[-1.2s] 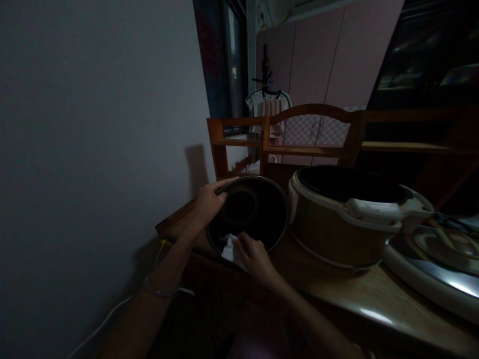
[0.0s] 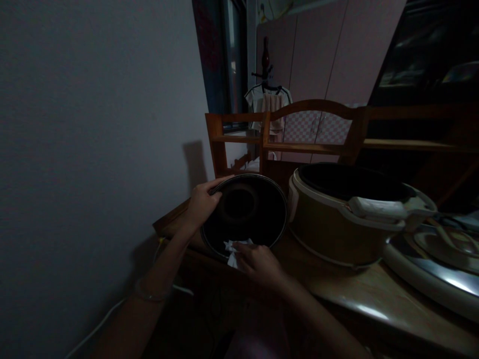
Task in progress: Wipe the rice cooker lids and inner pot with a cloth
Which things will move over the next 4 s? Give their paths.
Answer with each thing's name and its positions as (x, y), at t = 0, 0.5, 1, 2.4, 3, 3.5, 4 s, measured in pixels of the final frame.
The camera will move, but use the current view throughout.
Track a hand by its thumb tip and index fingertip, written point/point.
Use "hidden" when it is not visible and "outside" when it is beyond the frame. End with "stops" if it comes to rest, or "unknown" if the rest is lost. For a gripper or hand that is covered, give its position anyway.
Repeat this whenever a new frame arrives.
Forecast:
white wiping cloth: (237, 252) (246, 253) stops
right hand: (239, 257)/(232, 247) (249, 257)/(241, 249) (251, 255)/(244, 250) stops

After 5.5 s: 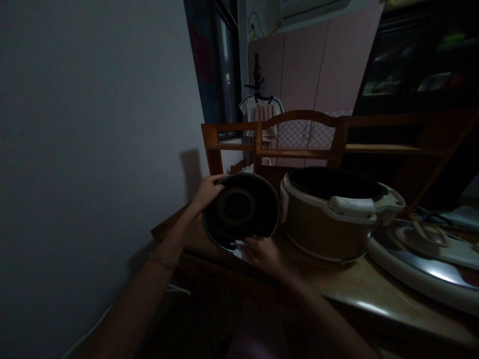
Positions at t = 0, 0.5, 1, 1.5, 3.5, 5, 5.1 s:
black inner pot: (241, 212) (241, 213) (242, 213) (241, 214) (234, 200) (238, 203) (238, 202)
white wiping cloth: (241, 249) (242, 250) (241, 250) (240, 249) (234, 221) (235, 231) (235, 231)
right hand: (245, 248)/(244, 249) (245, 248)/(244, 248) (243, 247)/(245, 250) (242, 246)/(245, 249) (238, 219)/(241, 222) (241, 227)/(241, 229) (241, 227)/(241, 229)

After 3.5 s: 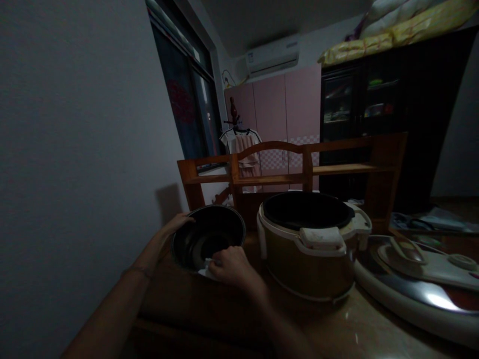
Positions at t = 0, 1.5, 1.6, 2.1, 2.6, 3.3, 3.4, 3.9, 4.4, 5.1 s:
black inner pot: (209, 240) (212, 243) (212, 243) (212, 243) (211, 256) (210, 266) (210, 267) (209, 267) (211, 267) (217, 264)
white wiping cloth: (207, 268) (208, 282) (208, 281) (207, 281) (210, 304) (175, 311) (174, 312) (184, 315) (230, 299) (195, 307)
left hand: (199, 221)/(202, 217) (204, 223)/(208, 212) (204, 222)/(208, 213) (204, 221)/(205, 212) (190, 231)/(197, 219) (187, 241)/(196, 223) (188, 241)/(197, 223) (188, 241)/(197, 223) (191, 241)/(200, 221) (198, 236)/(208, 218)
right hand: (212, 265)/(217, 267) (214, 276)/(216, 277) (214, 275)/(216, 276) (213, 276)/(216, 277) (215, 298)/(220, 301) (181, 306)/(177, 292) (180, 309)/(175, 289) (190, 320)/(182, 301) (229, 309)/(223, 303) (198, 314)/(194, 303)

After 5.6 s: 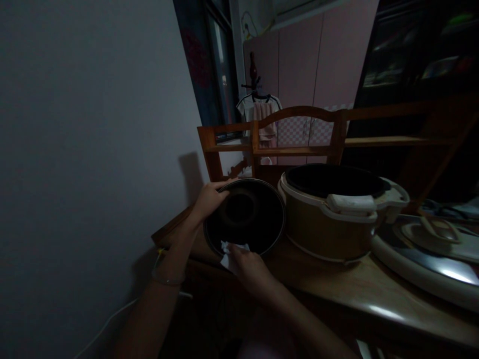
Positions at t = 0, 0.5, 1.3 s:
white wiping cloth: (231, 254) (265, 239) (251, 248)
right hand: (236, 263)/(227, 248) (270, 251)/(264, 249) (256, 258)/(247, 248)

